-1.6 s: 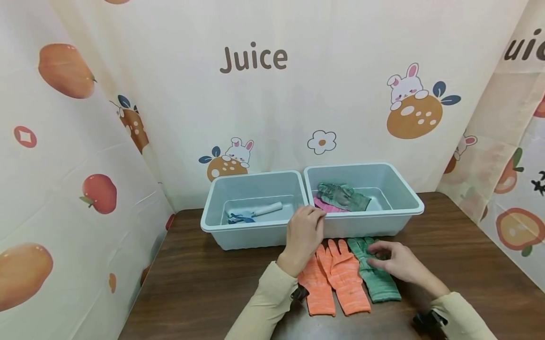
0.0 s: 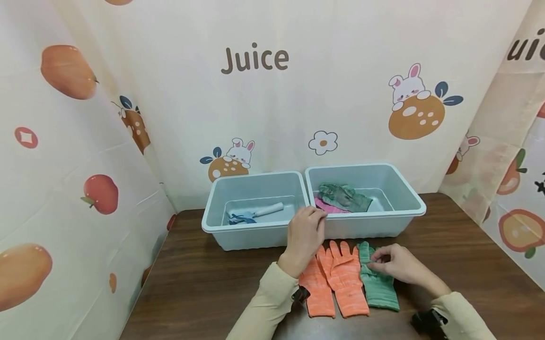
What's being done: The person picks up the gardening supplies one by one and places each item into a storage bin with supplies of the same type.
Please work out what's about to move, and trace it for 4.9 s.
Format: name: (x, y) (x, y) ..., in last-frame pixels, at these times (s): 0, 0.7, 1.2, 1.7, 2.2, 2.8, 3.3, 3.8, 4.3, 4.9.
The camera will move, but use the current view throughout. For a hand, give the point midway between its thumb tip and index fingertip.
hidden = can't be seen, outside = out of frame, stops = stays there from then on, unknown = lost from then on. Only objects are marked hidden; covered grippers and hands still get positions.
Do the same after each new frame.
green gardening glove: (378, 280) (379, 278) (378, 276) (380, 272) (381, 269) (382, 264) (382, 258) (383, 251) (386, 239) (392, 229)
right hand: (371, 268) (374, 264) (375, 262) (377, 259) (379, 256) (382, 250) (384, 244) (385, 237) (392, 225) (402, 213)

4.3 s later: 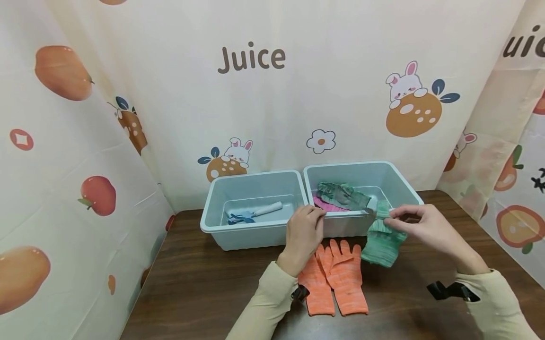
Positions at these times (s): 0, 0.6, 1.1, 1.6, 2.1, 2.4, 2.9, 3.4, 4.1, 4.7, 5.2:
green gardening glove: (385, 237) (391, 226) (390, 216) (384, 205) (374, 191) (369, 186) (361, 183) (350, 181) (347, 188) (343, 195) (343, 195)
right hand: (391, 222) (400, 211) (400, 200) (394, 189) (385, 175) (378, 170) (372, 165) (363, 167) (358, 174) stops

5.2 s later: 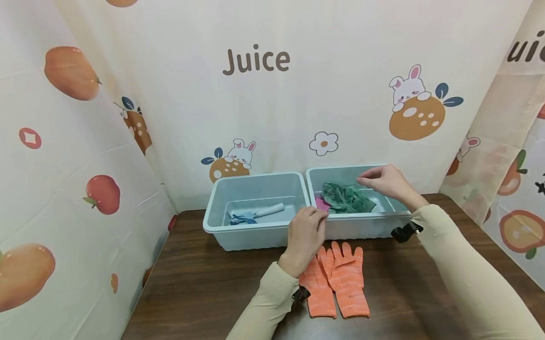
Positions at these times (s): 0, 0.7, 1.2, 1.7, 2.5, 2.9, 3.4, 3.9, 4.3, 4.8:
right hand: (360, 180) (359, 181) (361, 185) (362, 189) (365, 200) (363, 209) (362, 223) (360, 240) (355, 252) (348, 266)

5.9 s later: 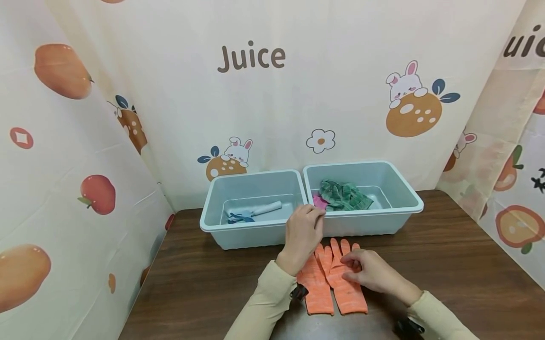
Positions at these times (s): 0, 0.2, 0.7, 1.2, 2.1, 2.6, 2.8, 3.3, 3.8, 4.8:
orange gardening glove: (344, 276) (344, 276) (344, 278) (344, 277) (348, 271) (348, 267) (349, 264) (350, 257) (352, 250) (356, 233)
right hand: (343, 274) (343, 274) (343, 275) (342, 274) (347, 263) (350, 258) (351, 255) (354, 249) (356, 242) (362, 224)

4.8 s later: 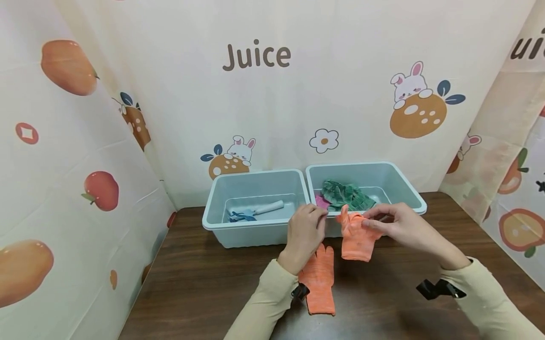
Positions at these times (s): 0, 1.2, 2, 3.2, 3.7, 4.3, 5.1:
orange gardening glove: (359, 233) (362, 208) (360, 197) (351, 182) (344, 187) (341, 201) (341, 201)
right hand: (365, 225) (370, 199) (370, 189) (361, 175) (356, 181) (353, 189) (356, 185)

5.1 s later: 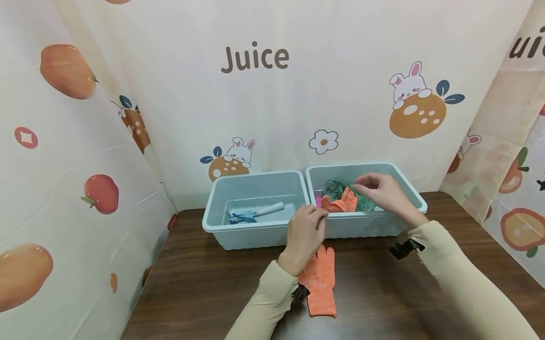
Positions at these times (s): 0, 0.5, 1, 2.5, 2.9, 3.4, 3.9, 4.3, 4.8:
right hand: (356, 186) (356, 188) (351, 195) (343, 242) (336, 256) (327, 273) (323, 287) (323, 292) (323, 294)

